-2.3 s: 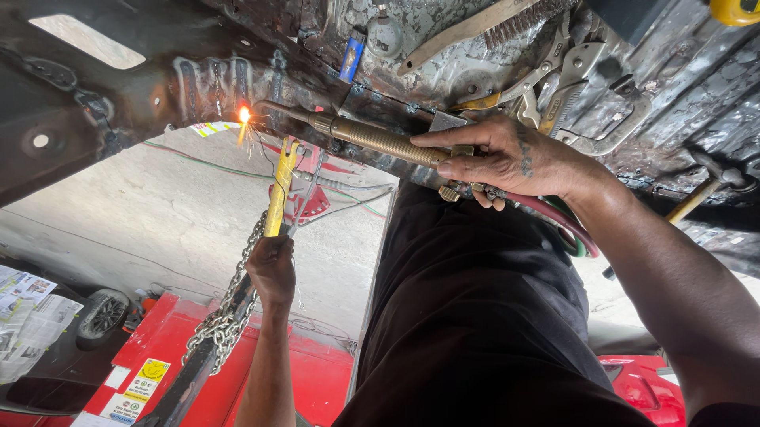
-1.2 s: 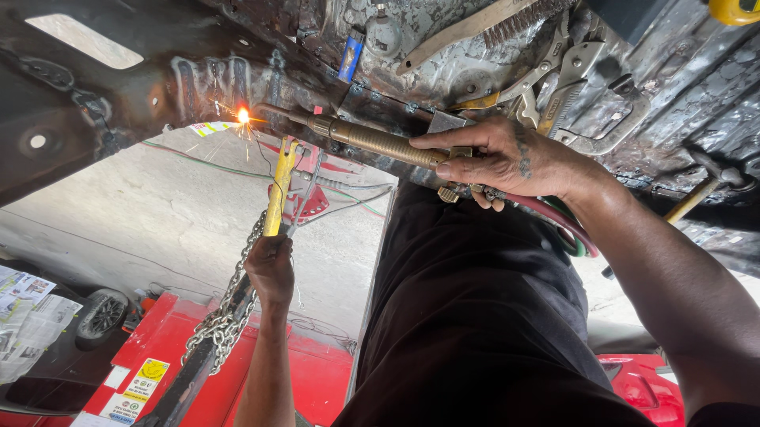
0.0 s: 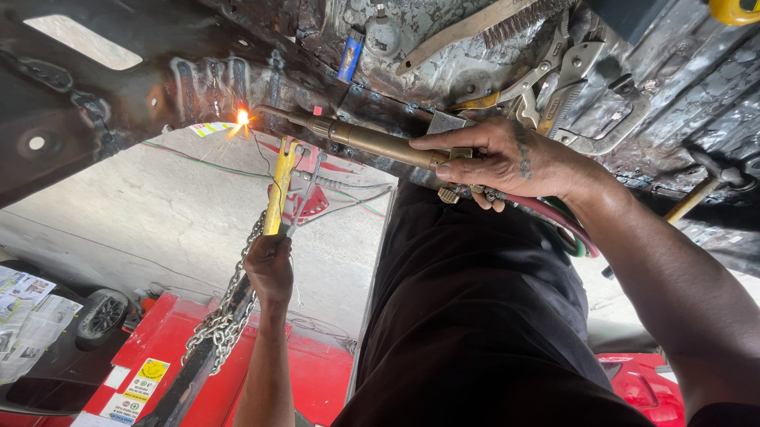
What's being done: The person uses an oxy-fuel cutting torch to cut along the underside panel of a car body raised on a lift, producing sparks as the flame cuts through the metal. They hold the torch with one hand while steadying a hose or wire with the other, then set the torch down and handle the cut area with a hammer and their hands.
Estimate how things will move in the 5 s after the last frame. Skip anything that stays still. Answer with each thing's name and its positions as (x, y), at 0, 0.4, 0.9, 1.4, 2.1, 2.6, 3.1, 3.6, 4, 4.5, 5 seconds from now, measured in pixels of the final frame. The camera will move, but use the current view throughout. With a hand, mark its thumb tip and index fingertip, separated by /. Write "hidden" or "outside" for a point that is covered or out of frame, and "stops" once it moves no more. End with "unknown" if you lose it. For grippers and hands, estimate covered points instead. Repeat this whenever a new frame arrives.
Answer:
brass oxy-fuel torch: (373, 142) (372, 143) (373, 142) (373, 142) (373, 143) (394, 165) (557, 136) (593, 155) (632, 159) (690, 155) (667, 122)
thin bent filler wire: (278, 185) (278, 185) (277, 185) (278, 185) (278, 185) (283, 192) (310, 201) (341, 176) (405, 114) (489, 70) (489, 70)
left hand: (287, 240)/(284, 238) (285, 239)/(283, 237) (286, 239)/(283, 237) (285, 239)/(283, 237) (285, 238)/(283, 236) (296, 246)/(294, 243) (322, 223)/(320, 219) (345, 215)/(342, 203) (394, 171)/(392, 155) (593, 204)/(597, 187) (609, 224)/(603, 214)
right hand: (442, 174)/(414, 146) (442, 174)/(414, 146) (444, 174)/(416, 146) (444, 175)/(416, 147) (443, 174)/(415, 148) (476, 209)/(444, 167) (595, 235)/(605, 154) (592, 261)/(616, 184) (607, 265)/(634, 201) (639, 240)/(648, 205) (653, 226)/(674, 171)

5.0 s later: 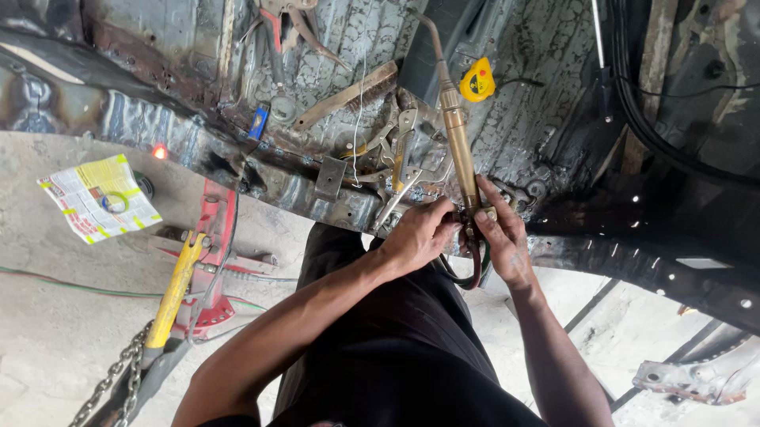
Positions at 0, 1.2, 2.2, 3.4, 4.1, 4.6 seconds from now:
brass oxy-fuel torch: (457, 140) (471, 119) stops
flat steel block with a hole: (330, 177) (335, 234) (205, 295) (173, 209) (174, 158) (163, 157)
yellow-handled hammer: (509, 215) (509, 215) (513, 221) (242, 176) (236, 160) (210, 163)
left hand: (460, 229)/(454, 222) (345, 233)/(332, 211) (199, 286)/(213, 277) (172, 188)/(187, 183) (180, 129)/(198, 123) (179, 123)/(195, 116)
right hand: (479, 214)/(480, 181) (387, 164)/(379, 140) (485, 221)/(516, 214) (238, 224)/(252, 200) (217, 198)/(243, 174) (189, 195)/(217, 165)

